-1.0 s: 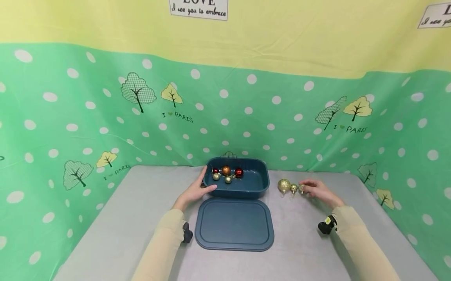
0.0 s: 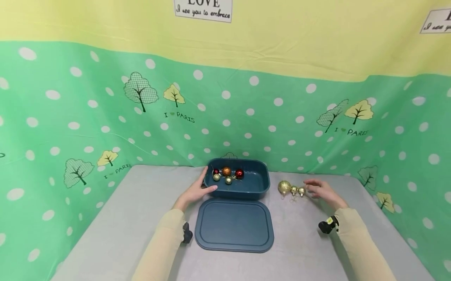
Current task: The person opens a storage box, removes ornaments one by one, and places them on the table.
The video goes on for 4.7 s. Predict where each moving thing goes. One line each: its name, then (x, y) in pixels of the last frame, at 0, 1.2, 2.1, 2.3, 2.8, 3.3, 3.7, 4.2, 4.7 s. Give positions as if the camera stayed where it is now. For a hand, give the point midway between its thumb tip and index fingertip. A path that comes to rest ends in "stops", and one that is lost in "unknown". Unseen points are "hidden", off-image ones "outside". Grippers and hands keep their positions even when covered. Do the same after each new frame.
right hand: (305, 186) (257, 180) (246, 180) (244, 181) (235, 184) (229, 185) (227, 185) (224, 188) (226, 185)

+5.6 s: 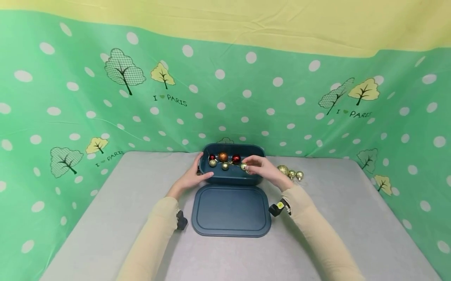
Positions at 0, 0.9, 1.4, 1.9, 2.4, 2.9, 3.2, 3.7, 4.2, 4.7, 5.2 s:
small shiny gold ball ornament: (244, 167) (266, 167) (281, 167) (297, 172) (306, 177) stops
right hand: (242, 166) (265, 166) (281, 167) (297, 172) (307, 177) (309, 175) (307, 175) (315, 172) (317, 168) (296, 166) (268, 164)

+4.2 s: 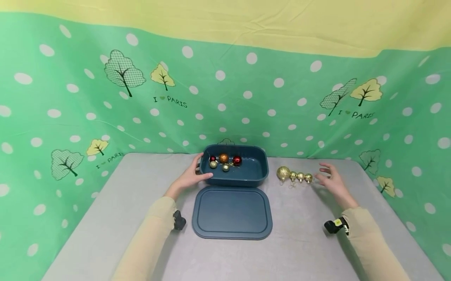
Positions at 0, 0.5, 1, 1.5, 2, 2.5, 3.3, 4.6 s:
right hand: (318, 169) (298, 168) (269, 166) (244, 165) (234, 163) (227, 163) (220, 167) (216, 179)

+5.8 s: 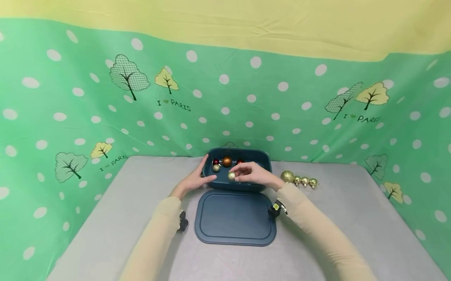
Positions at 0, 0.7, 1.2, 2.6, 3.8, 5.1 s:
small pale gold ball ornament: (232, 176) (255, 184) (274, 183) (320, 179) (320, 183) hidden
right hand: (230, 177) (254, 185) (274, 185) (322, 181) (322, 185) (295, 180)

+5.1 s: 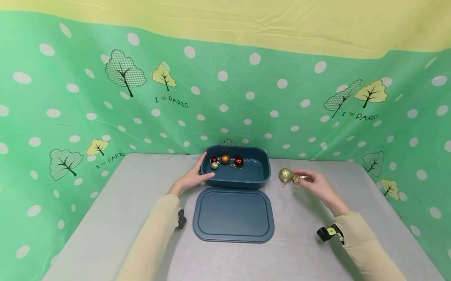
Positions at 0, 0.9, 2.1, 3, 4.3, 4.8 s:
right hand: (294, 178) (259, 173) (242, 161) (235, 159) (231, 165) (232, 165)

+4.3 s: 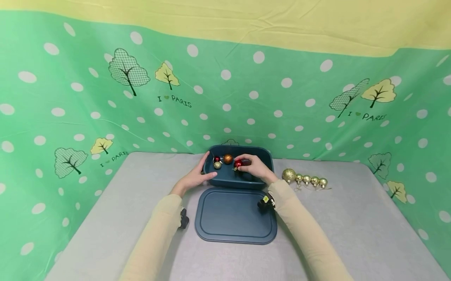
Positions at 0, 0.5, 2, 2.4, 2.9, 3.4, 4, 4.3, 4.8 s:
shiny red ball ornament: (238, 165) (240, 166) (272, 179) (282, 182) (290, 187) (291, 189) stops
right hand: (234, 165) (235, 165) (269, 181) (280, 184) (288, 190) (290, 192) (290, 192) (292, 187) (291, 184)

